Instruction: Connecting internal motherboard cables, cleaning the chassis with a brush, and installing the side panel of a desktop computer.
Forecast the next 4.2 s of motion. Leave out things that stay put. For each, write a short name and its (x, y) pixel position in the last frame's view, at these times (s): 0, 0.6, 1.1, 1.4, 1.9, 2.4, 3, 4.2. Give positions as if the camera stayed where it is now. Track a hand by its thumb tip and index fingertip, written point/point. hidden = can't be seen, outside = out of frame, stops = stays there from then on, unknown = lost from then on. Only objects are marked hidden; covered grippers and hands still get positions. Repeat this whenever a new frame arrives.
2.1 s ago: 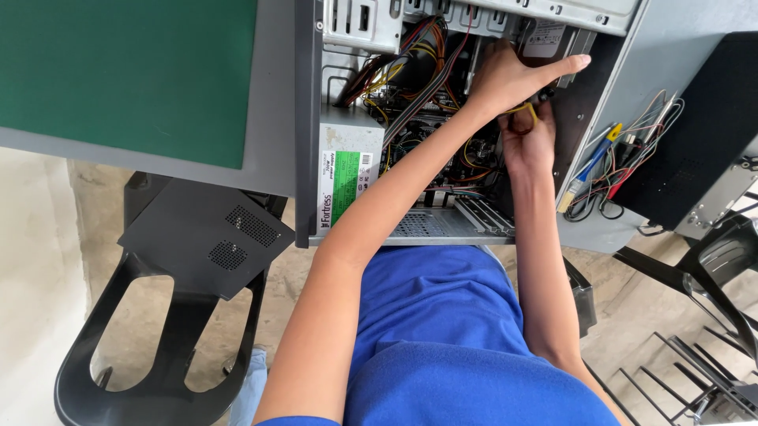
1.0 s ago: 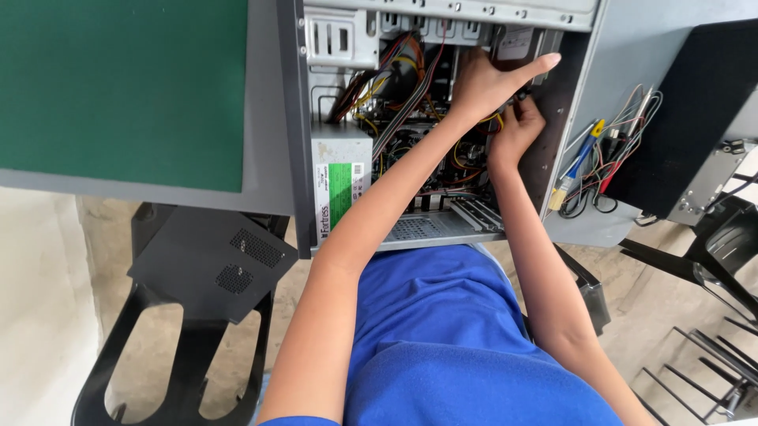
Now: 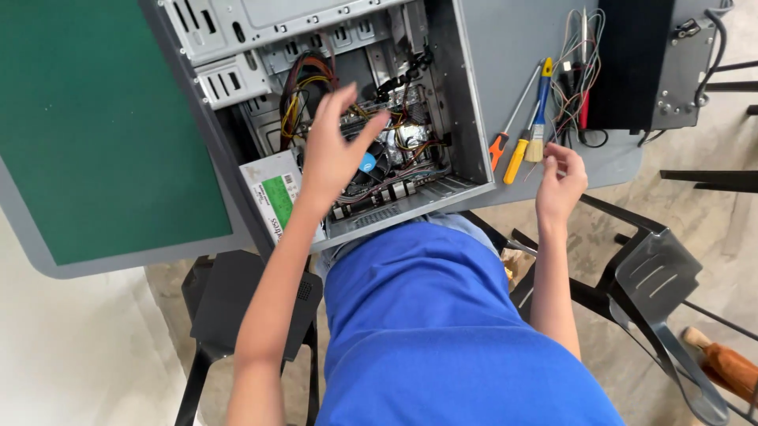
desktop computer case: (338, 95) (331, 99) (337, 109) (327, 104) (333, 102) (328, 100) (346, 112) (361, 132)
blue and yellow paintbrush: (540, 111) (531, 104) (557, 92) (566, 89) outside (206, 29) (311, 323) (341, 254)
left hand: (390, 118)/(359, 88) (258, 200)/(207, 193) (240, 195)/(212, 171) (236, 191)/(213, 167) (228, 183)/(204, 156) (207, 179)/(204, 149) (221, 174)/(203, 145) (239, 169)/(231, 166)
right hand: (553, 158)/(549, 145) (521, 121)/(538, 109) (538, 106)/(552, 90) (563, 83)/(566, 97) outside (182, 36)/(178, 40) (304, 325)/(296, 323) (328, 267)/(330, 243)

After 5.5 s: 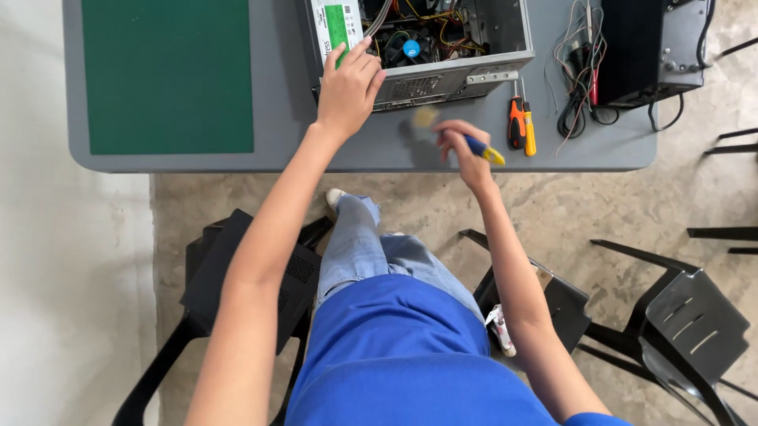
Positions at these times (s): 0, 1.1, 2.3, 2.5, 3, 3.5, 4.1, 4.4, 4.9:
blue and yellow paintbrush: (462, 137) (448, 141) (348, 145) (354, 146) (418, 145) (485, 130) (510, 114) (519, 131) (432, 134)
left hand: (384, 70)/(381, 71) (370, 80)/(382, 76) (312, 84)/(342, 80) (337, 85)/(339, 84) (345, 92)/(340, 84) (345, 93)/(337, 91) (338, 88)/(337, 88) (338, 93)/(337, 87) (338, 109)/(342, 78)
right hand: (447, 130)/(434, 133) (449, 130)/(450, 128) (334, 133)/(337, 128) (347, 145)/(348, 139) (412, 137)/(418, 122) (483, 118)/(476, 113) (514, 102)/(485, 98) (527, 126)/(500, 112) (424, 127)/(427, 107)

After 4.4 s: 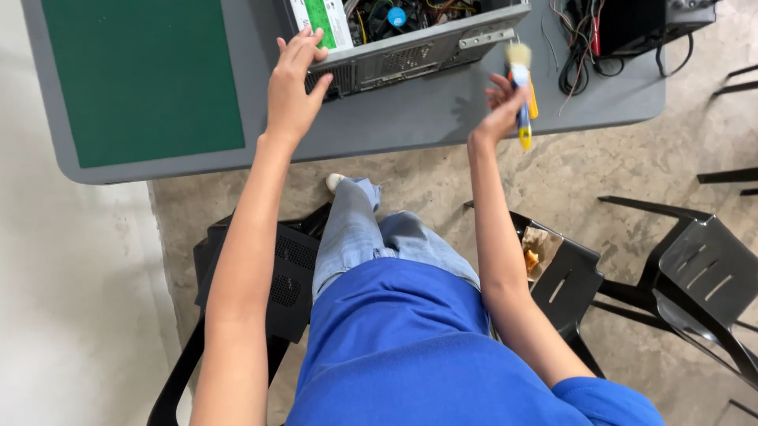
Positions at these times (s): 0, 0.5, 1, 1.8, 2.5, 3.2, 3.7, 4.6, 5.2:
blue and yellow paintbrush: (521, 95) (430, 107) (361, 119) (362, 120) (409, 108) (513, 89) (540, 85) (448, 104) (395, 199)
left hand: (327, 73)/(325, 67) (328, 90)/(329, 56) (270, 111)/(273, 87) (322, 318)/(321, 316) (323, 322)/(328, 322) (320, 312)/(320, 311) (319, 302)/(317, 300) (325, 304)/(324, 305) (323, 273)/(327, 270)
right hand: (529, 88)/(499, 76) (421, 101)/(421, 79) (355, 114)/(346, 88) (357, 119)/(349, 91) (406, 106)/(409, 80) (507, 68)/(506, 53) (551, 74)/(534, 68) (450, 91)/(448, 84) (380, 201)/(380, 197)

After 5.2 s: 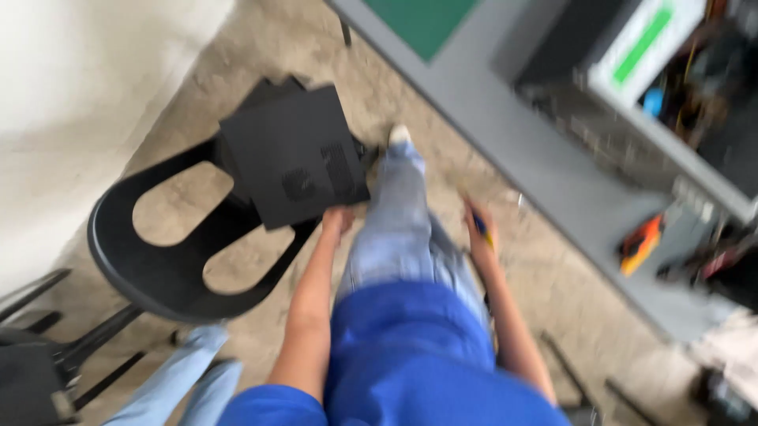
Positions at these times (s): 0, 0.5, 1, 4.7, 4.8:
blue and yellow paintbrush: (478, 220) hidden hidden (717, 253) (736, 251)
black vented side panel: (294, 157) (297, 174) (257, 180) outside outside
left hand: (348, 206)/(349, 206) (326, 190)/(341, 210) (264, 223)/(269, 206) outside outside

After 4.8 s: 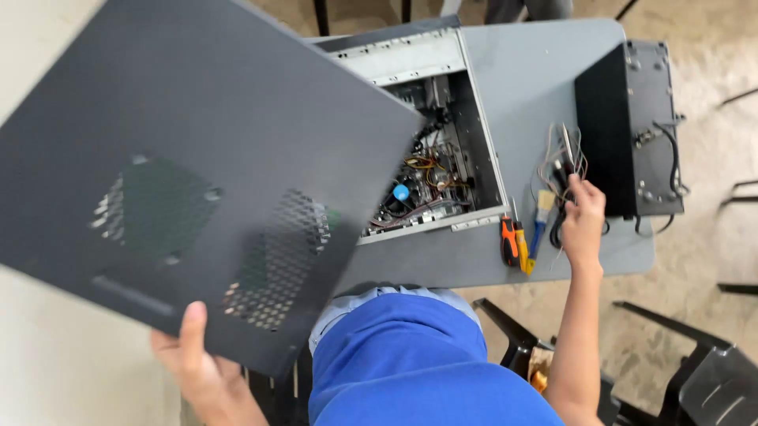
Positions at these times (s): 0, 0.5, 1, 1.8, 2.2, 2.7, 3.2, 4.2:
black vented side panel: (201, 178) (373, 104) (403, 125) (395, 113) (394, 109) (392, 105) (395, 101) (398, 97)
left hand: (198, 303)/(166, 284) (377, 207)/(354, 185) (310, 199)/(302, 182) (318, 188)/(306, 171) (321, 188)/(310, 171) (329, 176)/(311, 163) (336, 177)/(315, 159) (332, 165)/(304, 147)
right hand: (566, 196)/(570, 170) (491, 151)/(499, 124) (510, 111)/(508, 88) (490, 103)/(496, 79) (486, 101)/(491, 74) (487, 92)/(491, 56) (491, 89)/(497, 52) (493, 88)/(497, 67)

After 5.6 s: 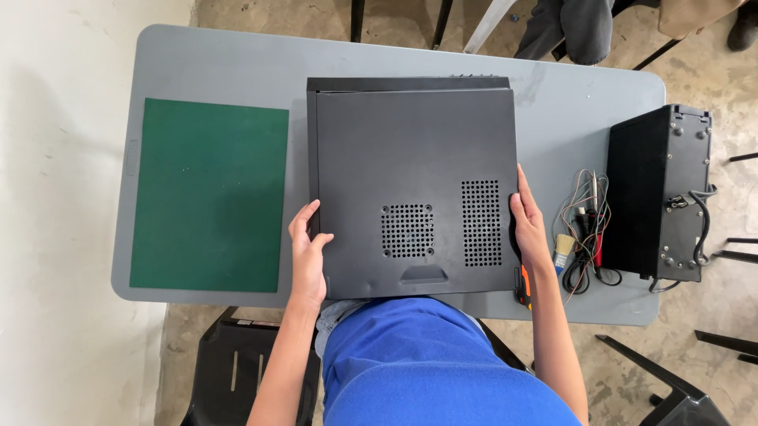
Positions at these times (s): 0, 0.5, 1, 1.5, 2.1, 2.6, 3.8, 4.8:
black vented side panel: (418, 193) (414, 195) (412, 195) (436, 199) (414, 193) stops
left hand: (330, 238)/(319, 203) (345, 228)/(312, 197) (339, 222)/(318, 204) (328, 215)/(323, 208) (336, 215)/(313, 197) (340, 212)/(314, 193) stops
right hand: (515, 193)/(518, 165) (511, 199)/(519, 169) (493, 212)/(499, 190) (532, 236)/(560, 228) (513, 213)/(534, 205) (506, 214)/(531, 207) (509, 216)/(523, 207) (505, 214)/(523, 210)

